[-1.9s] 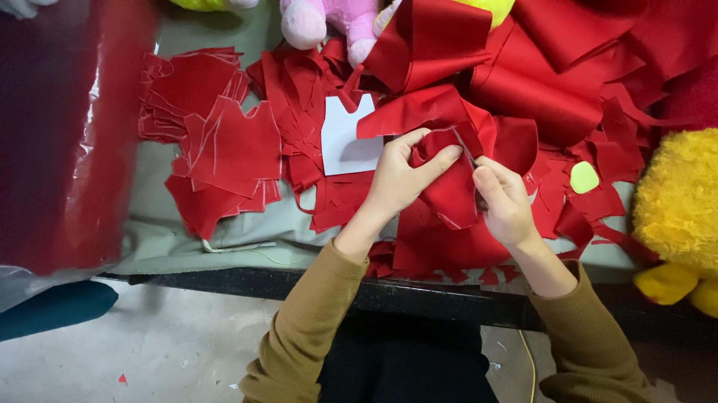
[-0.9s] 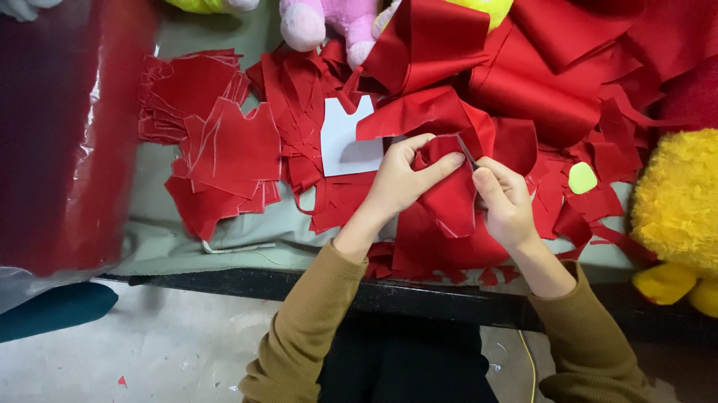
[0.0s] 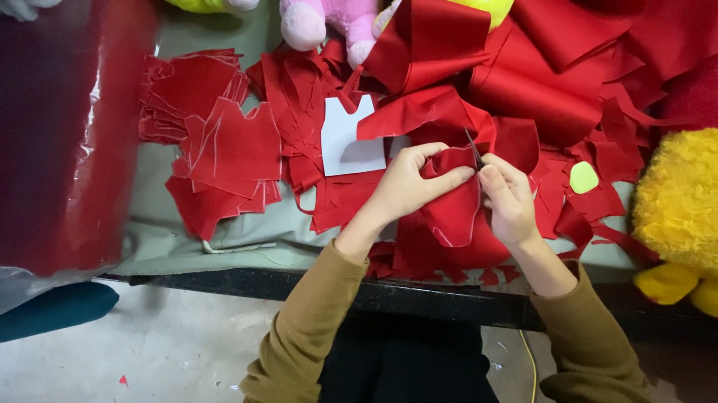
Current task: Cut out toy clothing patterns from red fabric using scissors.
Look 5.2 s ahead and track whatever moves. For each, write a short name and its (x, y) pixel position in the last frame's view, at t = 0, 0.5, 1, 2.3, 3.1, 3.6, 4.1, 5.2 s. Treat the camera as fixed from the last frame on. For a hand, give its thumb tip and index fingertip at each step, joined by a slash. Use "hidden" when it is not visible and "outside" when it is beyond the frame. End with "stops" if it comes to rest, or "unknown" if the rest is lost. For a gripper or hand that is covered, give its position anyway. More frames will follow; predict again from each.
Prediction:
small black thread snips: (478, 160) (492, 153) (490, 153) (528, 138) (476, 160) stops
red fabric piece with chalk shirt outline: (451, 194) (445, 188) (440, 174) (453, 133) (410, 120) (417, 123) stops
left hand: (474, 170)/(466, 169) (468, 187)/(463, 144) (456, 160)/(454, 146) (374, 122)/(428, 129) (450, 148)/(420, 116) (458, 157)/(432, 122) (456, 156)/(435, 125) (457, 159)/(428, 122)
right hand: (479, 167)/(476, 191) (469, 169)/(472, 166) (471, 168)/(471, 164) (499, 150)/(510, 174) (480, 165)/(463, 191) (475, 172)/(461, 194) (475, 172)/(465, 199) (474, 173)/(471, 203)

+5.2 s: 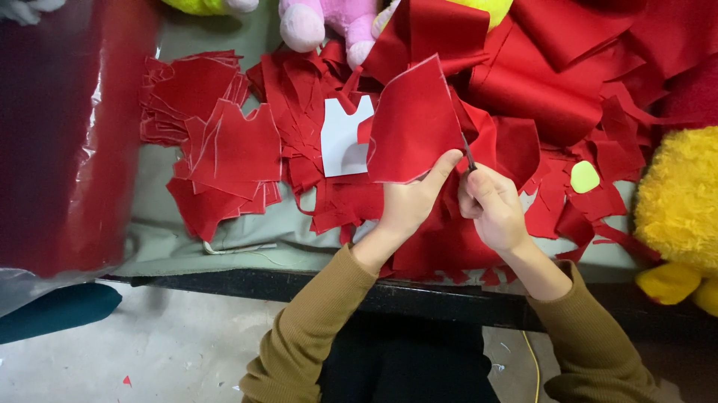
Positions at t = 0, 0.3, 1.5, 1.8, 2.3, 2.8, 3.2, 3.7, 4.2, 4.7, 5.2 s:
small black thread snips: (471, 165) (472, 164) (518, 154) (530, 150) (489, 160) (525, 160) (481, 181) (482, 165) (465, 165) stops
red fabric piece with chalk shirt outline: (415, 125) (415, 127) (441, 140) (431, 135) (439, 140) (446, 153) (460, 215) (433, 196) (426, 181) (431, 178) (432, 179)
left hand: (455, 159)/(426, 123) (456, 159)/(426, 123) (478, 176)/(459, 143) (463, 163)/(439, 137) (470, 168)/(452, 148) (397, 130)/(402, 83) (466, 197)/(472, 157) (455, 167)/(454, 155) (445, 148)/(441, 145) stops
right hand: (472, 173)/(469, 203) (474, 172)/(471, 202) (479, 161)/(475, 167) (490, 155)/(489, 166) (508, 160)/(474, 164) (494, 166)/(496, 167) (471, 194)/(474, 201) (468, 180)/(466, 187) (470, 169)/(461, 191) stops

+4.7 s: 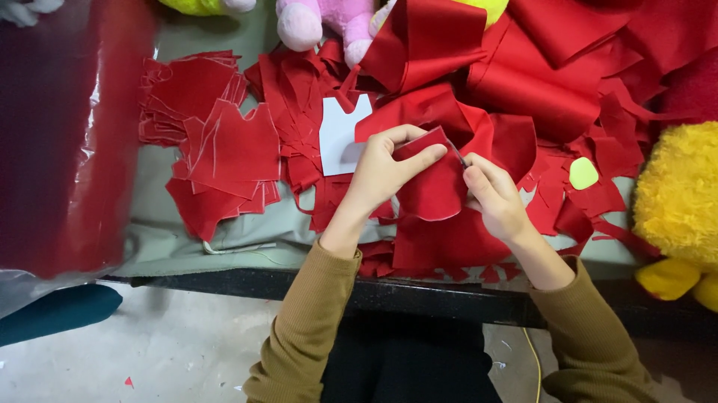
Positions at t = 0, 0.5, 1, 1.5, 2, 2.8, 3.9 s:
small black thread snips: (464, 165) (464, 161) (464, 162) (465, 162) (465, 162) (467, 164) (485, 164)
left hand: (446, 148)/(441, 142) (448, 150)/(444, 145) (448, 148)/(443, 141) (447, 148)/(443, 140) (446, 147)/(444, 139) (447, 149)/(445, 143) (430, 142)/(428, 137)
right hand: (466, 167)/(458, 189) (467, 164)/(462, 187) (464, 166)/(461, 189) (464, 165)/(462, 188) (466, 166)/(466, 190) (467, 167)/(465, 190) (484, 163)/(475, 186)

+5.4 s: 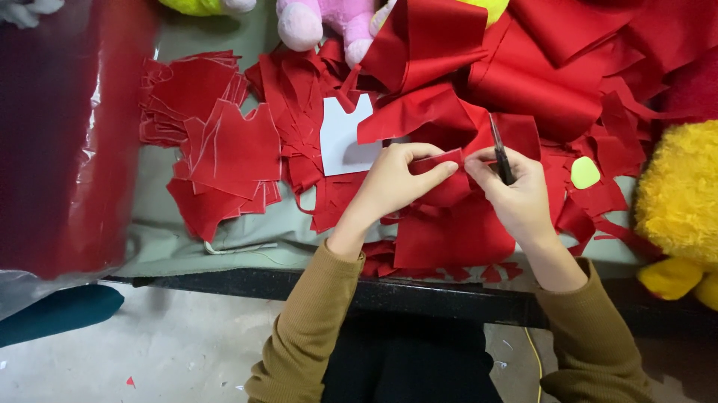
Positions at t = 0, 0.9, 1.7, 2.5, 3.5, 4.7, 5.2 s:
small black thread snips: (500, 151) (475, 157) (466, 159) (465, 159) (464, 159) (486, 153) (531, 137)
left hand: (451, 165)/(456, 162) (444, 148)/(447, 146) (455, 155)/(455, 152) (454, 158)/(453, 160) (458, 162)/(455, 166) (457, 163)/(456, 166) (446, 174)/(441, 172)
right hand: (465, 162)/(465, 160) (490, 150)/(469, 185) (473, 163)/(471, 192) (471, 163)/(471, 193) (473, 164)/(472, 191) (489, 154)/(481, 174) (496, 148)/(499, 150)

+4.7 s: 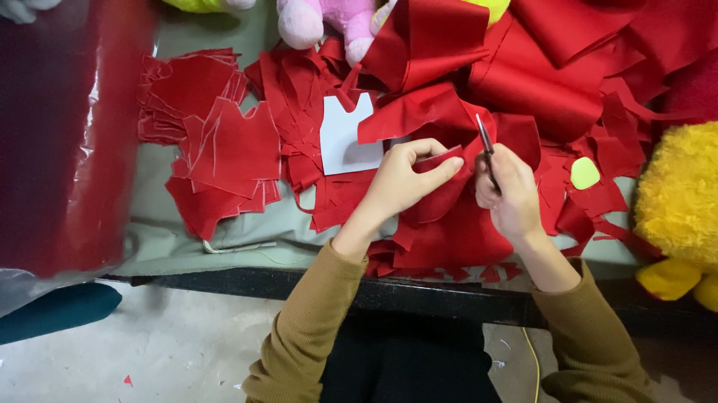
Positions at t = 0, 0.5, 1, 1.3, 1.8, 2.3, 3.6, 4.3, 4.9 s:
small black thread snips: (488, 151) (533, 136) (545, 137) (527, 142) (507, 147) (499, 153) (515, 151) (497, 158) (470, 161)
red fabric piece with chalk shirt outline: (435, 186) (442, 178) (453, 144) (437, 131) (423, 125) (423, 124) (461, 141) (436, 160) (430, 169)
left hand: (459, 161)/(458, 164) (448, 172)/(443, 170) (396, 111)/(461, 122) (459, 153)/(451, 141) (456, 144)/(435, 128) (456, 146)/(436, 134) (473, 173)/(462, 162) (454, 139)/(438, 151) (457, 152)/(439, 144)
right hand: (491, 152)/(482, 173) (498, 147)/(500, 149) (515, 143)/(516, 157) (492, 152)/(494, 156) (498, 154)/(477, 157) (472, 165)/(469, 160) (479, 161)/(482, 155) (467, 169)/(470, 170) (478, 162)/(463, 183)

